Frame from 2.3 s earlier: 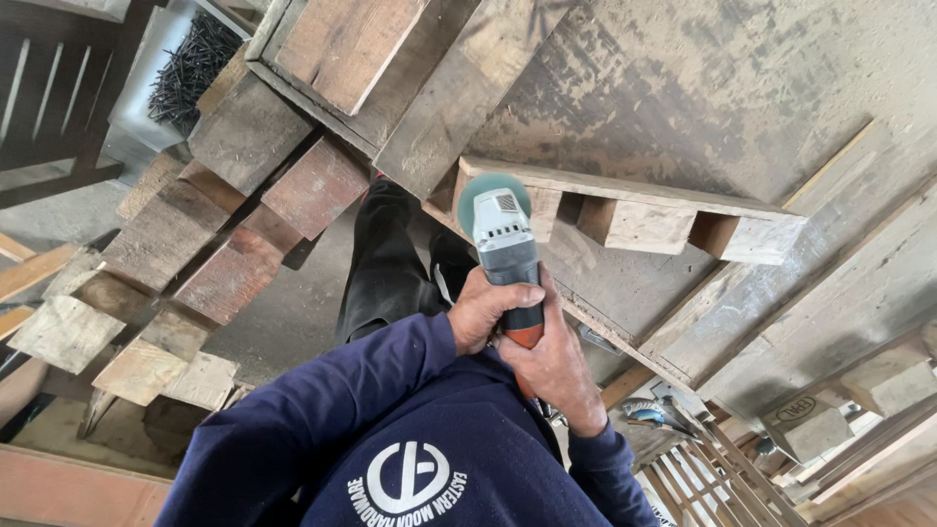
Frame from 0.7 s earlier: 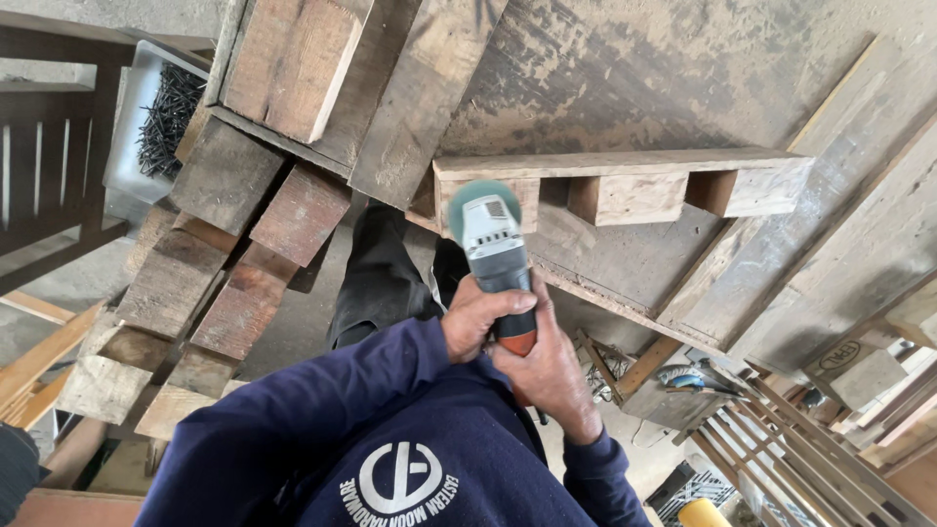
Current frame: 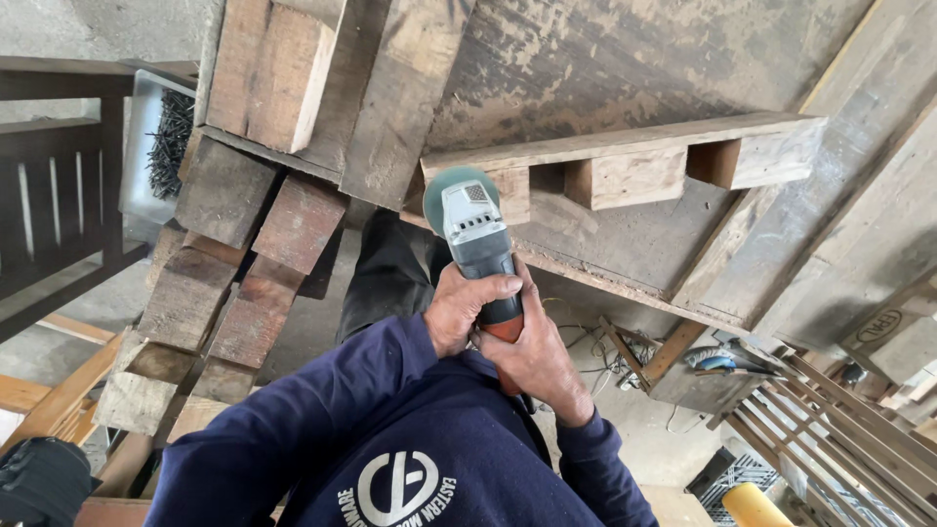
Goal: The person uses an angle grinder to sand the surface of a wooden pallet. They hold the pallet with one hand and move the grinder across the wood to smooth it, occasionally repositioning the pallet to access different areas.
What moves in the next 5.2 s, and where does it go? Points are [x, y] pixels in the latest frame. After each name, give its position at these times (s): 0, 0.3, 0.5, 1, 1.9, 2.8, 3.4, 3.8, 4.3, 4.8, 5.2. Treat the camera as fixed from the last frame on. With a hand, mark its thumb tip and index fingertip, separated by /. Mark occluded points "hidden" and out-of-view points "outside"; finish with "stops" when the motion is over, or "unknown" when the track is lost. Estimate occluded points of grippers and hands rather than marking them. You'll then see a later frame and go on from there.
orange and grey angle grinder: [485, 259] [521, 262] [525, 276] [532, 286] [473, 284] [496, 304] [498, 311] [562, 299] [490, 291] [511, 272] [524, 255]
left hand: [511, 289]/[513, 274] [549, 289]/[552, 276] [559, 302]/[555, 283] [562, 310]/[559, 293] [501, 314]/[507, 299] [521, 334]/[526, 314] [523, 339]/[525, 314] [590, 327]/[589, 305] [515, 313]/[523, 291] [540, 297]/[544, 278] [554, 285]/[557, 267]
right hand: [481, 338]/[521, 259] [504, 335]/[550, 262] [508, 349]/[555, 273] [514, 355]/[558, 280] [469, 364]/[506, 281] [490, 372]/[529, 294] [497, 375]/[532, 300] [544, 362]/[589, 297] [498, 361]/[529, 279] [499, 345]/[545, 265] [505, 329]/[557, 253]

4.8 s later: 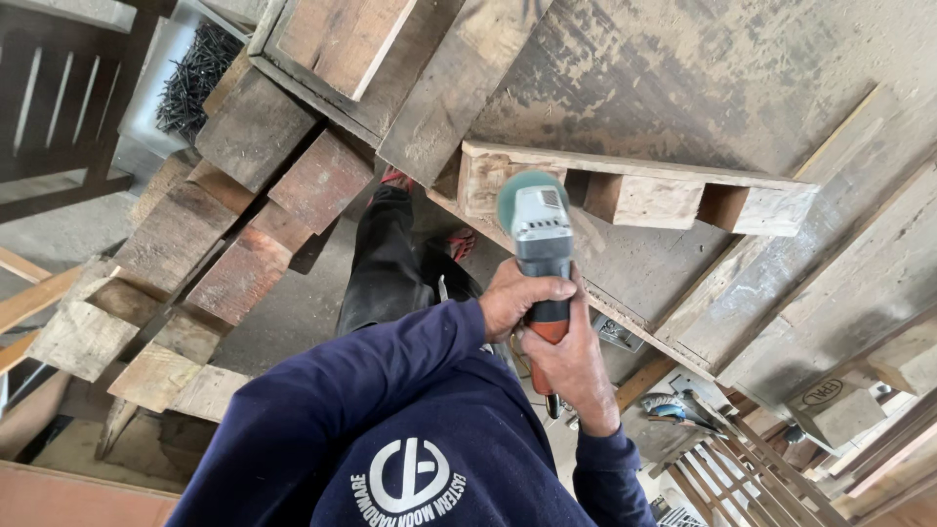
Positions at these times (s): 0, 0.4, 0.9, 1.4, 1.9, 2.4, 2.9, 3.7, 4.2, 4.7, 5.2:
orange and grey angle grinder: [543, 259] [559, 245] [539, 238] [563, 259] [566, 261] [522, 284] [575, 296] [739, 370] [742, 354] [761, 334] [775, 332]
left hand: [570, 286]/[572, 271] [586, 276]/[586, 263] [565, 268]/[566, 259] [584, 292]/[582, 283] [590, 292]/[587, 282] [545, 314]/[545, 300] [594, 326]/[592, 310] [655, 431]/[672, 377] [643, 408]/[661, 352] [660, 369]/[697, 311] [670, 378]/[660, 351]
right hand: [521, 328]/[576, 259] [529, 313]/[589, 250] [515, 308]/[571, 249] [534, 327]/[583, 275] [540, 329]/[585, 273] [503, 351]/[553, 285] [547, 353]/[599, 301] [712, 392]/[718, 363] [716, 378]/[726, 355] [737, 339]/[750, 330] [777, 346]/[766, 324]

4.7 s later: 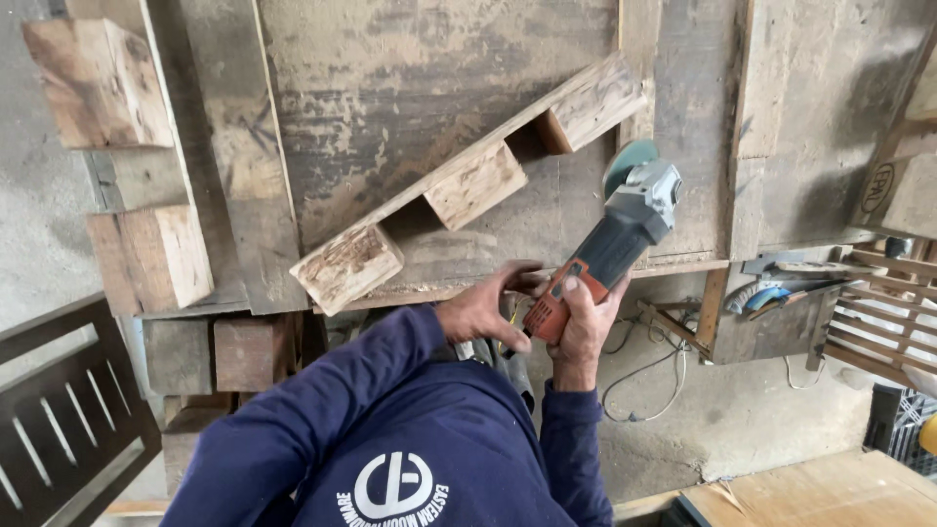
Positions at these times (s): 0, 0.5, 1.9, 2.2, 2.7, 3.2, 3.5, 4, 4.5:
orange and grey angle grinder: [608, 249] [644, 226] [603, 137] [604, 149] [613, 242] [629, 293] [652, 330] [660, 407] [632, 390]
pale pallet plank with three blocks: [471, 180] [471, 180] [447, 143] [446, 148] [472, 139] [504, 154] [518, 157] [522, 180] [510, 193]
left hand: [528, 348]/[546, 264] [576, 335]/[571, 308] [490, 156]/[475, 144] [495, 199]/[488, 135] [493, 178]/[529, 143] [495, 198]/[543, 160] [529, 264]/[583, 185] [573, 305]/[615, 279] [550, 324]/[583, 296]
right hand: [574, 276]/[610, 245] [614, 256]/[621, 229] [579, 161]/[599, 131] [582, 171]/[598, 144] [586, 256]/[612, 235] [598, 298]/[623, 283] [627, 335]/[644, 317] [642, 413]/[651, 399] [615, 398]/[625, 381]

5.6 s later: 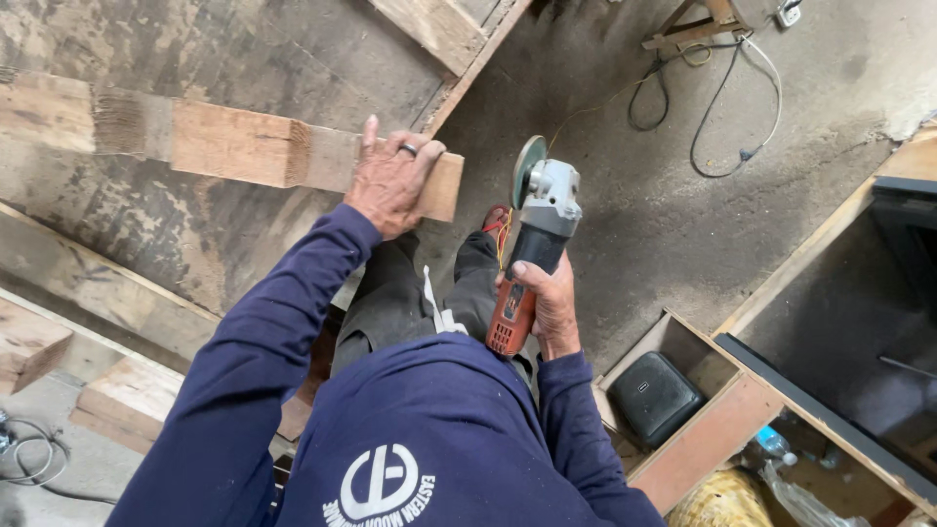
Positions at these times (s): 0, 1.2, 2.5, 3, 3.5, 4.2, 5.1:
orange and grey angle grinder: [536, 246] [522, 239] [497, 257] [500, 247] [499, 265] [503, 255] [502, 237]
pale pallet plank with three blocks: [237, 146] [247, 146] [257, 145] stops
left hand: [420, 207]/[439, 141] [452, 212]/[452, 199] [453, 143]/[442, 149] stops
right hand: [520, 264]/[529, 241] [513, 253]/[514, 229] [495, 264]/[488, 247] [497, 255]/[491, 245] [498, 272]/[488, 263] [502, 260]/[495, 254] [497, 245]/[493, 234]

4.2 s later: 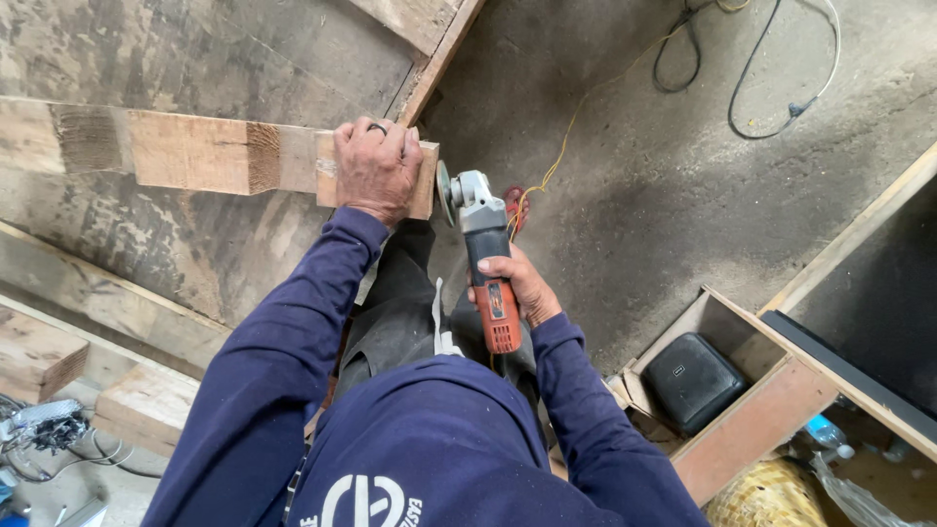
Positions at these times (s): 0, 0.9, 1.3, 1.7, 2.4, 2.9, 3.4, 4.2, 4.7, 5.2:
orange and grey angle grinder: [488, 252] [485, 232] [484, 227] [483, 248] [484, 235] [487, 232] [481, 254] [481, 243] [489, 252] [493, 256]
right hand: [484, 258]/[481, 250] [478, 242]/[477, 228] [478, 243]/[478, 228] [474, 261]/[472, 234] [477, 253]/[474, 233] [477, 243]/[478, 221] [474, 271]/[471, 242] [475, 259]/[475, 237] [484, 266]/[484, 250] [489, 269]/[483, 254]

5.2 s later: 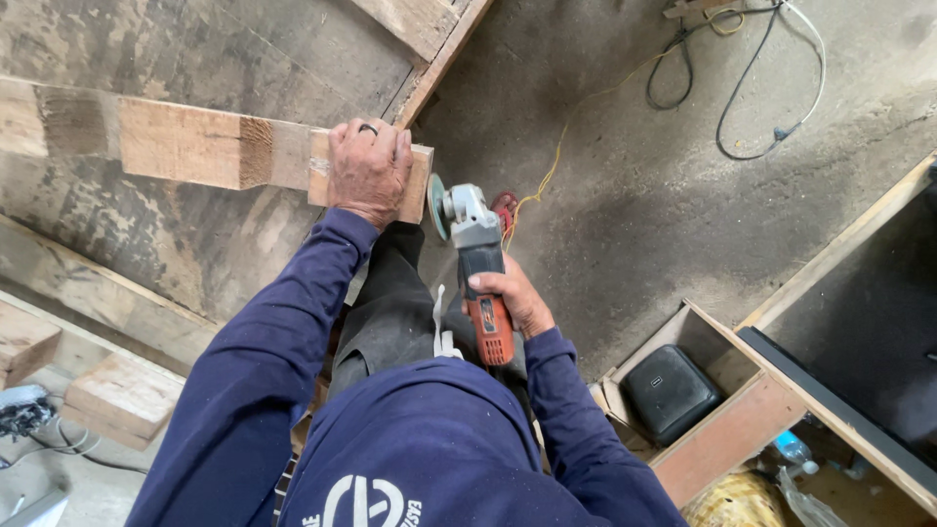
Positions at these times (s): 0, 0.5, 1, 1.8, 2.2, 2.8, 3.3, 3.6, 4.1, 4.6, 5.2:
orange and grey angle grinder: [480, 263] [480, 253] [475, 248] [474, 252] [471, 237] [467, 261] [470, 260] [464, 279] [463, 288] [464, 279] [469, 273]
right hand: [475, 277]/[470, 261] [477, 267]/[470, 248] [474, 262]/[467, 251] [470, 260]/[464, 253] [466, 249]/[464, 233] [461, 274]/[459, 254] [463, 277]/[460, 251] [458, 295]/[456, 268] [456, 305]/[455, 278] [457, 296]/[456, 272] [461, 292]/[460, 262]

